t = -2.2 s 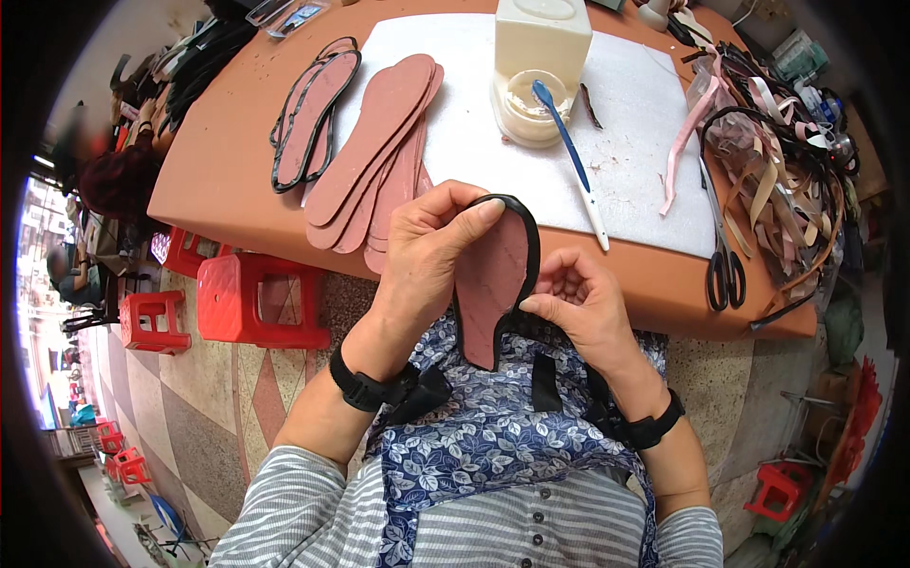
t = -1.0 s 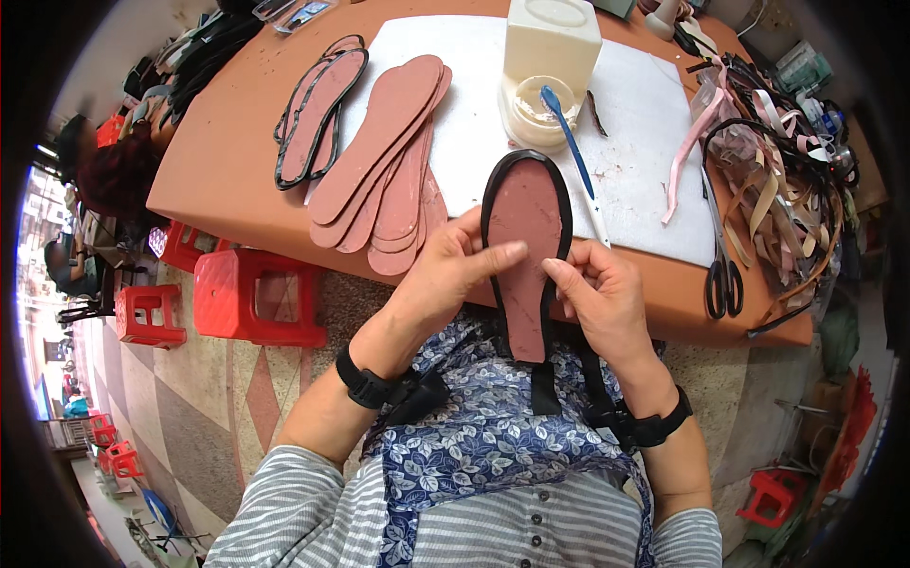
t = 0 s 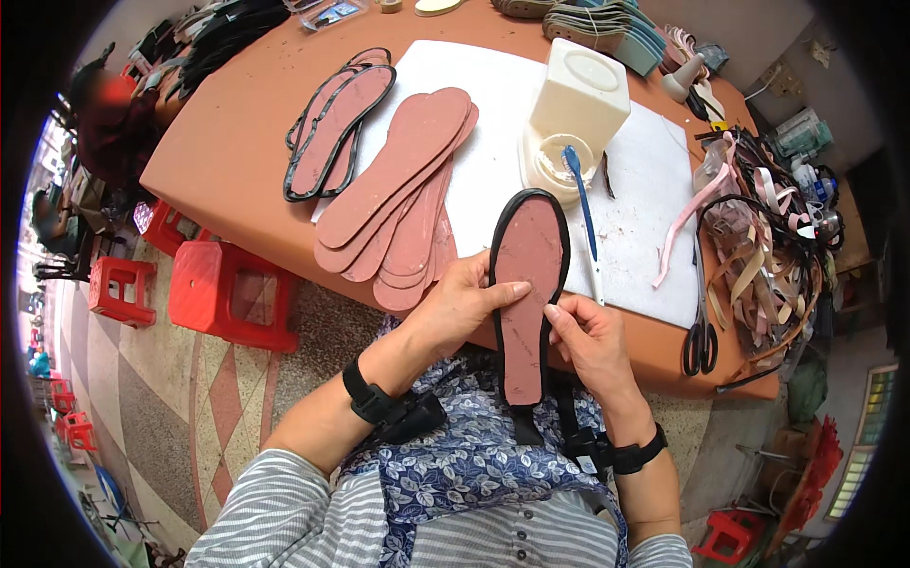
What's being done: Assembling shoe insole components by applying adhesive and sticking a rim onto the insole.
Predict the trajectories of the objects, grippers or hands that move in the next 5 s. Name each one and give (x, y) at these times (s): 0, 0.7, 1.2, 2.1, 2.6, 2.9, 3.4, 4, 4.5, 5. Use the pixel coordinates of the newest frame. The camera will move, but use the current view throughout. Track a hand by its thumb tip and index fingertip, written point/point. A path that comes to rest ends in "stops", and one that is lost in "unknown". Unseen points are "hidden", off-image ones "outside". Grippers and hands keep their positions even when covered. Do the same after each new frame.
pink insole with black rim: (526, 290) (538, 306) (553, 329) (549, 332) (552, 335) (555, 339) (552, 341) (546, 334) (562, 279) (510, 275)
left hand: (527, 285)/(533, 272) (527, 287)/(529, 263) (535, 255)/(537, 237) (552, 286)/(547, 282) (549, 290)/(545, 283) (554, 302)/(555, 289) (545, 310)/(547, 298) (539, 305)/(538, 301) (513, 274)/(509, 265) (533, 305)/(528, 314)
right hand: (548, 308)/(546, 328) (557, 315)/(563, 336) (572, 337)/(586, 344) (566, 333)/(580, 342) (570, 333)/(584, 342) (571, 334)/(587, 341) (563, 334)/(582, 341) (583, 355)/(587, 352) (608, 339)/(615, 329) (553, 338)/(558, 321)

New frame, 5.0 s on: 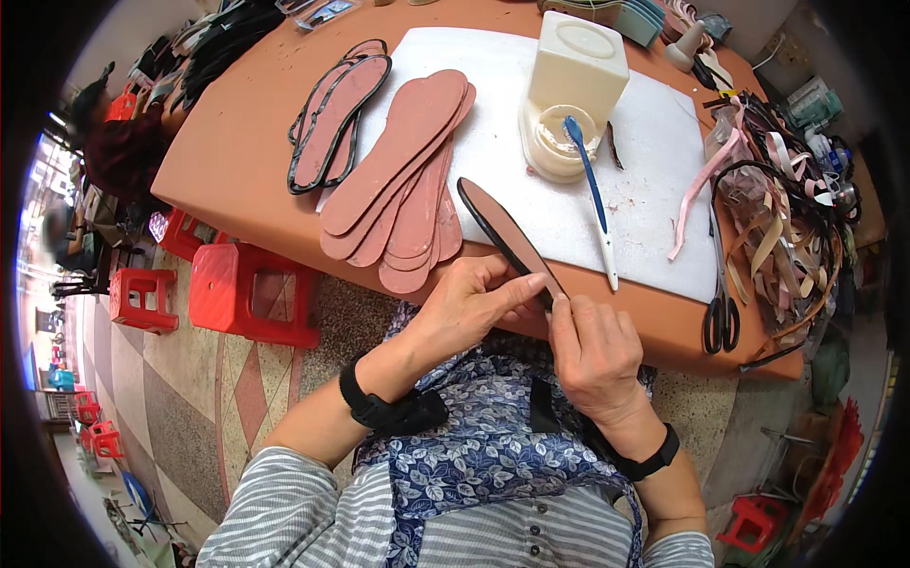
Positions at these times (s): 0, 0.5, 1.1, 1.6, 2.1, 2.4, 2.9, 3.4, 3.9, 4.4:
pink insole with black rim: (518, 253) (527, 258) (546, 244) (543, 244) (545, 245) (545, 246) (544, 247) (541, 251) (540, 261) (536, 261)
left hand: (541, 282)/(539, 293) (508, 274)/(525, 285) (521, 262)/(524, 263) (528, 259)/(533, 263) (513, 214)/(531, 259) (516, 229)/(529, 251) (524, 264)/(526, 247) (510, 257)/(506, 227) (498, 269)/(511, 248) (494, 279)/(510, 251)
right hand: (565, 316)/(569, 298) (568, 322)/(578, 290) (564, 311)/(560, 311) (559, 311)/(560, 315) (558, 313)/(561, 318) (560, 308)/(561, 314) (558, 312)/(564, 315) (553, 312)/(563, 322) (560, 314)/(581, 330) (609, 246)/(620, 213)

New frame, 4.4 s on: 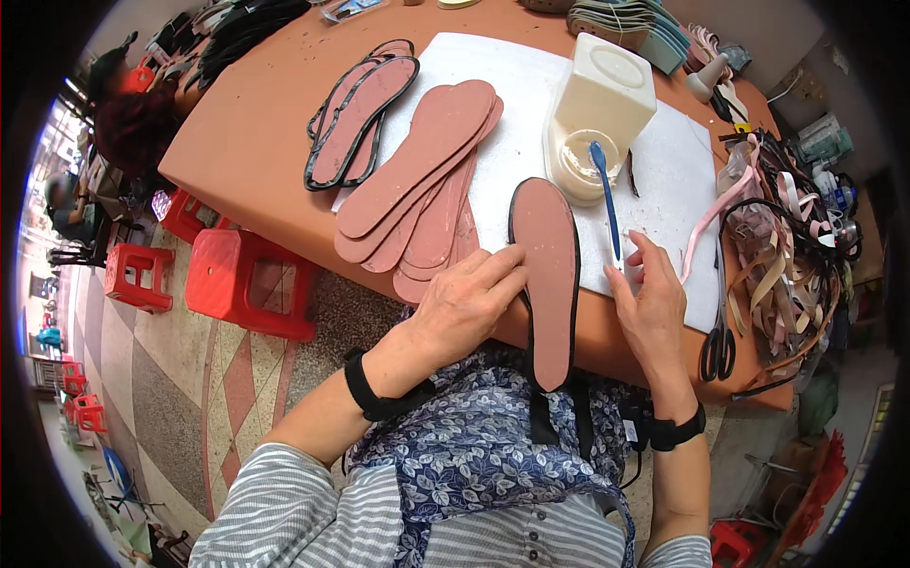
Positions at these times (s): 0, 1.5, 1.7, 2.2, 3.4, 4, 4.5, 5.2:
blue and white toothbrush: (611, 217) (642, 191) (638, 201) (600, 281) (577, 329) (571, 313) (573, 315) (566, 284)
left hand: (505, 294)/(525, 268) (512, 289)/(527, 271) (509, 287)/(527, 269) (506, 283)/(519, 270) (506, 277)/(510, 268) stops
right hand: (619, 270)/(632, 239) (667, 234)/(664, 209) (667, 241)/(665, 219) (634, 327)/(629, 304) (609, 370)/(609, 345) (606, 355)/(606, 328) (610, 359)/(610, 334) (603, 329)/(601, 299)

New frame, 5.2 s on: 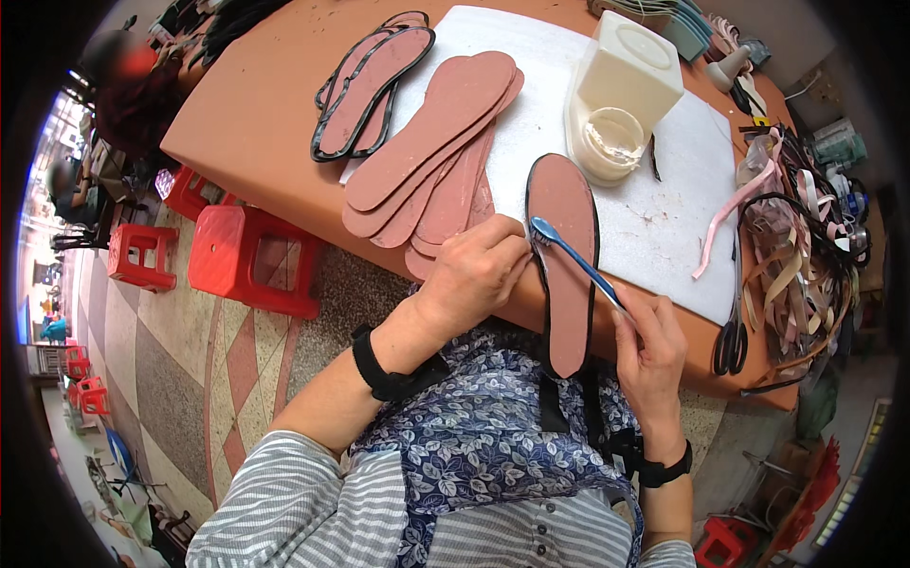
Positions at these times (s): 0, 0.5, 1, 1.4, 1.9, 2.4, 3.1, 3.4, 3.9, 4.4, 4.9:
blue and white toothbrush: (586, 267) (594, 295) (612, 308) (667, 199) (650, 198) stops
left hand: (526, 254)/(525, 247) (527, 255)/(528, 245) (529, 255)/(530, 245) (525, 271)/(534, 250) (524, 270)/(535, 246) (518, 276)/(540, 244) (517, 280)/(542, 243) (519, 269)/(532, 235) stops
right hand: (620, 315)/(620, 285) (625, 342)/(626, 315) (641, 354)/(643, 329) (680, 271)/(682, 240) (656, 259)/(667, 226) (541, 335)/(555, 280) (533, 329)/(548, 277) (535, 325)/(550, 276) (537, 323)/(549, 277) (548, 329)/(552, 294) (547, 333)/(560, 283)

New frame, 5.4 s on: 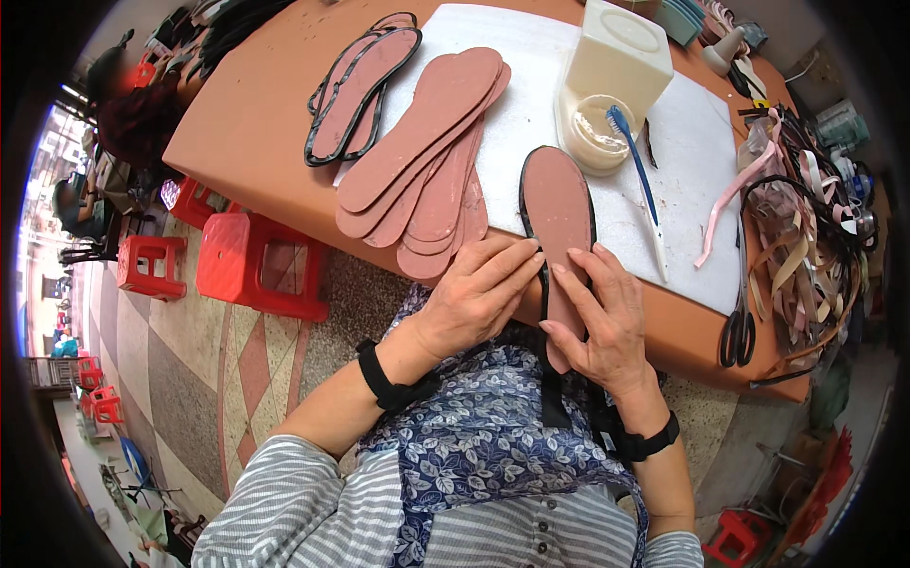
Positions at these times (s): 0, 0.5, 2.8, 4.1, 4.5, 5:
left hand: (517, 287)/(539, 256) (528, 296)/(545, 253) (641, 515)/(702, 504) (630, 531)/(678, 515) (643, 514)/(692, 488) (603, 461)/(649, 433)

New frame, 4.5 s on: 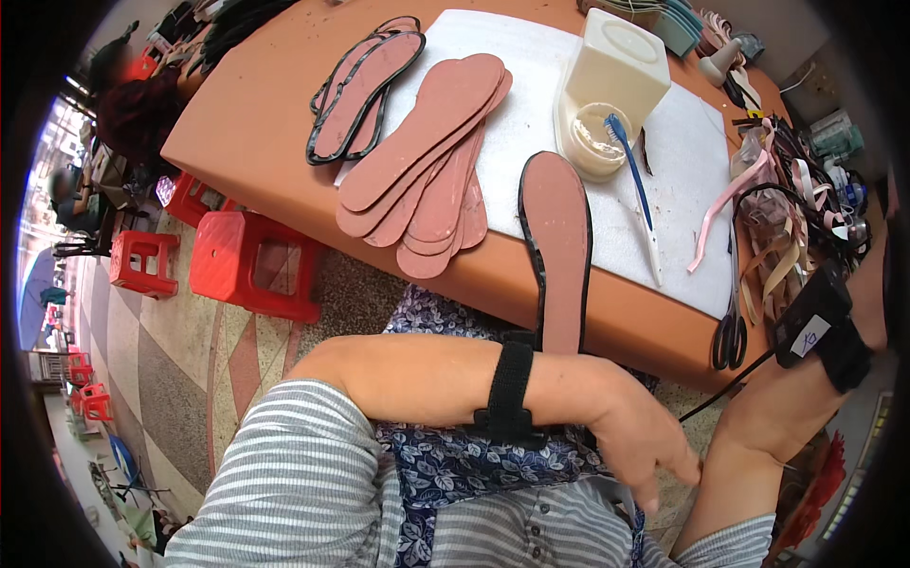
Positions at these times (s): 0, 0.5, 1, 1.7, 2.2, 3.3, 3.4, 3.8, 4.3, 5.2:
pink insole with black rim: (560, 257) (560, 257) (561, 258) (562, 253) (565, 267) (556, 316) (554, 318) (549, 331) (552, 333) (554, 324)
left hand: (640, 514)/(688, 488) (602, 461)/(646, 433) (515, 310)/(552, 236) (546, 201)/(543, 130) (570, 221)/(572, 197) (545, 301)/(557, 282) (544, 307)/(556, 291) (545, 315)/(560, 296) (555, 320)/(563, 300) (557, 298)/(562, 283)

